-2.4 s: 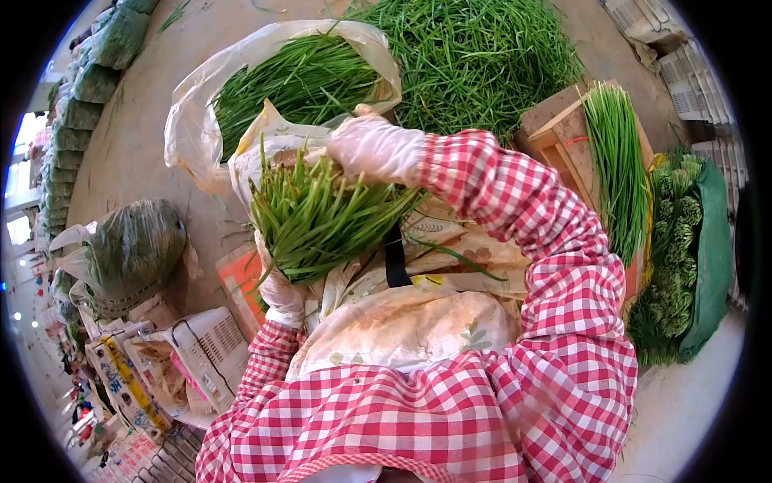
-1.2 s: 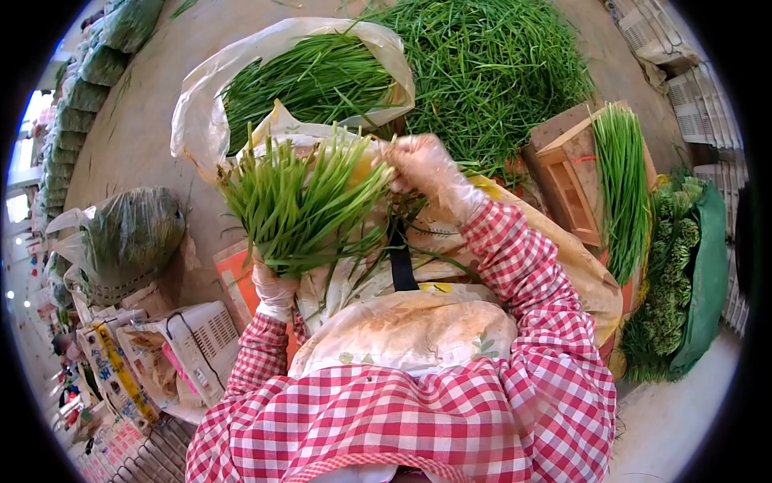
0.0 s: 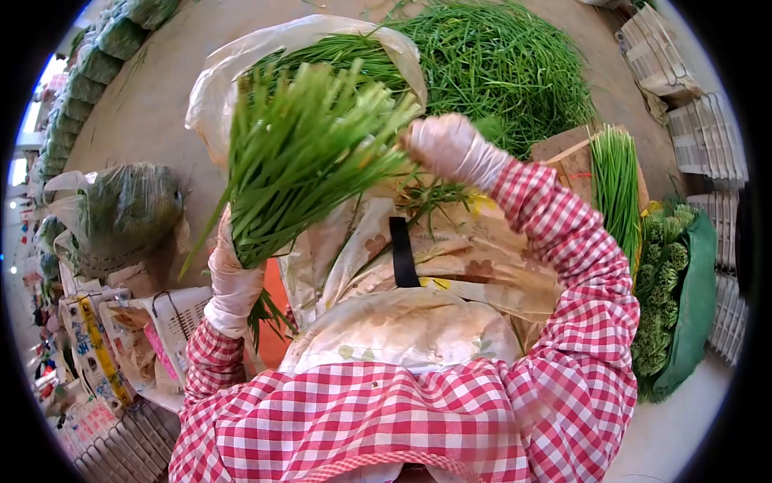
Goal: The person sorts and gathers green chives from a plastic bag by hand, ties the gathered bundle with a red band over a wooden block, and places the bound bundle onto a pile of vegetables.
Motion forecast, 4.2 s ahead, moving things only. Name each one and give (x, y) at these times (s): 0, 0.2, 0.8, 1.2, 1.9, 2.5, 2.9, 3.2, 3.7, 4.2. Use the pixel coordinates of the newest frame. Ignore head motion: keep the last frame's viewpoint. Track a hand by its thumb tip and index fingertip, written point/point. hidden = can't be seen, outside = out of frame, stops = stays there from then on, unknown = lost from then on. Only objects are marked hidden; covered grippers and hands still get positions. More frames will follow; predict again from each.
bunch of green chives: (302, 163) (284, 162) (290, 162) (292, 157) (394, 186) (429, 224) (416, 241) (389, 208) (322, 202) (352, 213)
left hand: (261, 240)/(232, 201) (254, 242)/(230, 203) (259, 235)/(241, 203) (263, 228)/(245, 193) (338, 244)/(317, 178) (356, 301)/(391, 255) (371, 302)/(393, 272) (350, 298)/(371, 246) (318, 281)/(322, 224) (343, 286)/(334, 227)
right hand: (408, 145)/(410, 139) (477, 90)/(473, 86) (420, 191)/(386, 173) (540, 140)/(545, 122) (430, 169)/(402, 161) (423, 164)/(391, 167) (412, 129)/(406, 107) (344, 137)/(326, 123) (421, 58)/(424, 49) (405, 179)/(401, 155)

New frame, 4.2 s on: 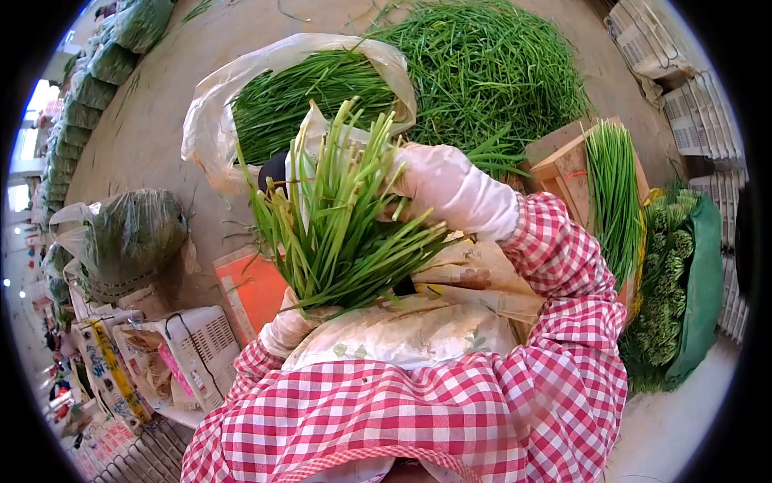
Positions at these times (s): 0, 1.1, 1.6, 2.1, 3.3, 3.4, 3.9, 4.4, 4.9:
bunch of green chives: (344, 235) (338, 229) (314, 224) (332, 222) (378, 233) (379, 233) (385, 237) (373, 225) (396, 235)
left hand: (339, 306)/(329, 250) (313, 293)/(322, 275) (307, 288)/(315, 272) (311, 286)/(323, 268) (366, 291)/(368, 263) (365, 290)/(367, 264) (367, 293)/(372, 264) (343, 279)/(347, 243) (344, 289)/(352, 254)
right hand: (388, 203)/(383, 178) (467, 71)/(451, 72) (370, 229)/(403, 167) (461, 144)/(437, 136) (404, 176)/(411, 169) (414, 148)/(419, 151) (391, 162)/(387, 145) (510, 25)/(501, 25) (405, 186)/(373, 162)

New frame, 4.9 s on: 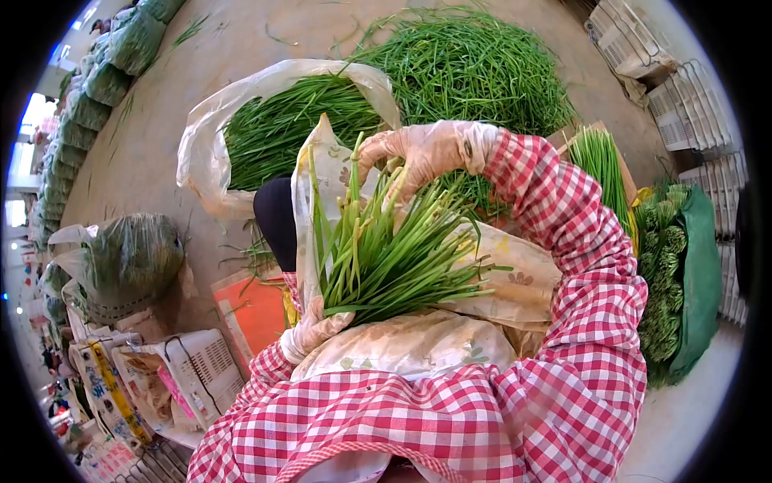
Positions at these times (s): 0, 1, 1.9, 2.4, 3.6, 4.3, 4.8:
bunch of green chives: (386, 256) (379, 249) (343, 233) (348, 227) (336, 229) (338, 232) (327, 231)
left hand: (339, 309)/(345, 276) (331, 289)/(349, 266) (303, 281)/(334, 267) (310, 285)/(337, 271) (301, 281)/(323, 266) stops
right hand: (392, 210)/(361, 188) (378, 186)/(369, 189) (480, 181)/(474, 175) (460, 169)/(460, 176) (488, 135)/(487, 135) (547, 166)/(536, 129) (413, 229)/(400, 221)

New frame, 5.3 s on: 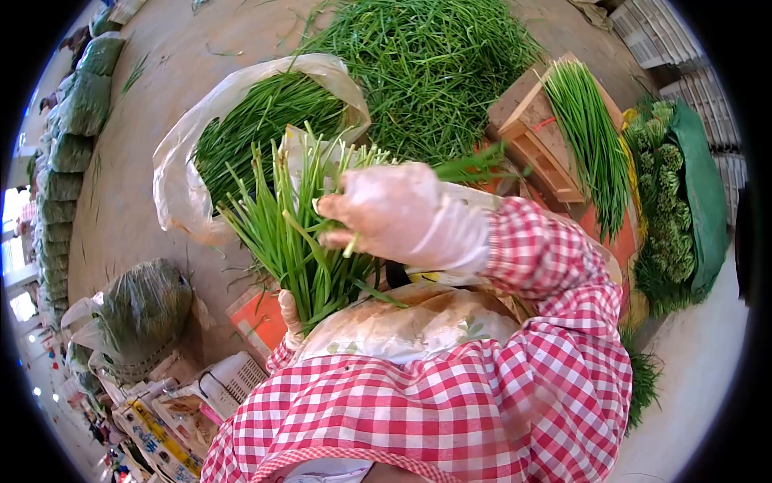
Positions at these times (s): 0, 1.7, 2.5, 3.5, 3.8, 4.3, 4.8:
bunch of green chives: (304, 242) (324, 193) (306, 184) (499, 154) (444, 180) (423, 180) (402, 154)
left hand: (306, 291)/(321, 267) (316, 269)/(322, 235) (288, 235)/(330, 206) (357, 177)/(378, 120) (432, 165)/(408, 111) (375, 133)/(427, 90) (360, 134)/(422, 94)
right hand: (334, 222)/(336, 190) (409, 96)/(362, 105) (413, 152)/(397, 166) (493, 193)/(484, 172) (438, 227)/(491, 168) (418, 163)/(459, 179) (344, 74)/(384, 66)

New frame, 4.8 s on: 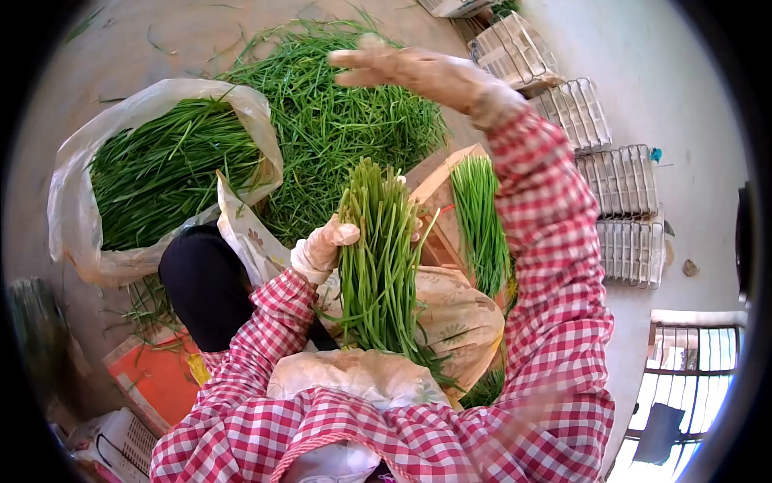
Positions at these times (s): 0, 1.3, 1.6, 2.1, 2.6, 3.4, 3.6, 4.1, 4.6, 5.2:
bunch of green chives: (380, 254) (369, 303) (370, 309) (380, 313) (373, 319) (326, 185) (383, 223) (404, 219) (516, 186) (560, 281)
left hand: (356, 231)/(398, 194) (370, 228)/(377, 193) (378, 246)/(388, 215) (384, 253)/(397, 248) (376, 240)/(384, 222) outside (461, 73)/(479, 16) (488, 112)/(503, 58) (617, 166)/(617, 122) (513, 135)/(515, 122)
right hand: (347, 158)/(359, 147) (361, 261)/(364, 251) (396, 225)/(395, 233) (386, 212)/(383, 207) (352, 245)/(343, 208) (400, 266)/(412, 264) (488, 227)/(502, 174) (446, 241)/(466, 169) (454, 199)/(518, 119) (552, 291)/(562, 281)

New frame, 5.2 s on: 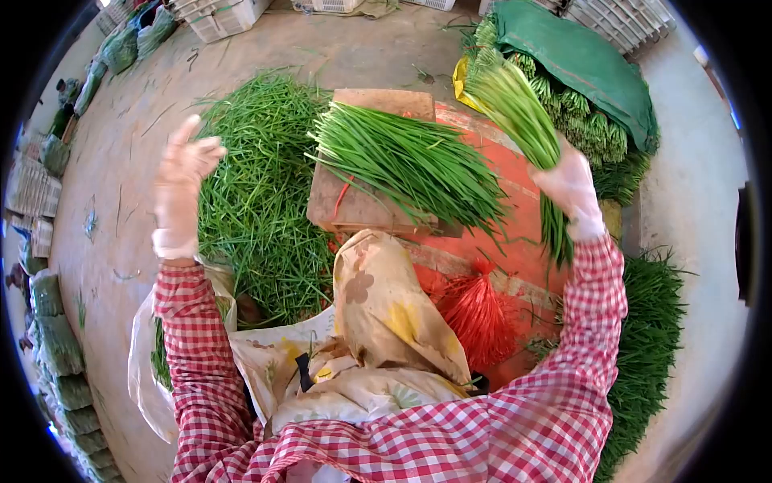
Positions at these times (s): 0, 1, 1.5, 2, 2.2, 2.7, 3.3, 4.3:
bunch of green chives: (537, 139) (468, 214) (475, 219) (453, 163) (440, 170) stops
left hand: (198, 156)/(200, 131) (481, 194)/(473, 197) (335, 198)/(343, 188) (335, 169)/(334, 160) (339, 169)/(339, 151) (375, 155)/(369, 143) (384, 156)/(381, 163) (316, 106)/(317, 126)
right hand: (535, 164)/(540, 135) (476, 205)/(476, 204) (463, 223)/(467, 219) (437, 168)/(444, 162) (422, 159)/(436, 160) (423, 158)/(437, 161) (426, 159)/(436, 160) (422, 158)/(433, 153)

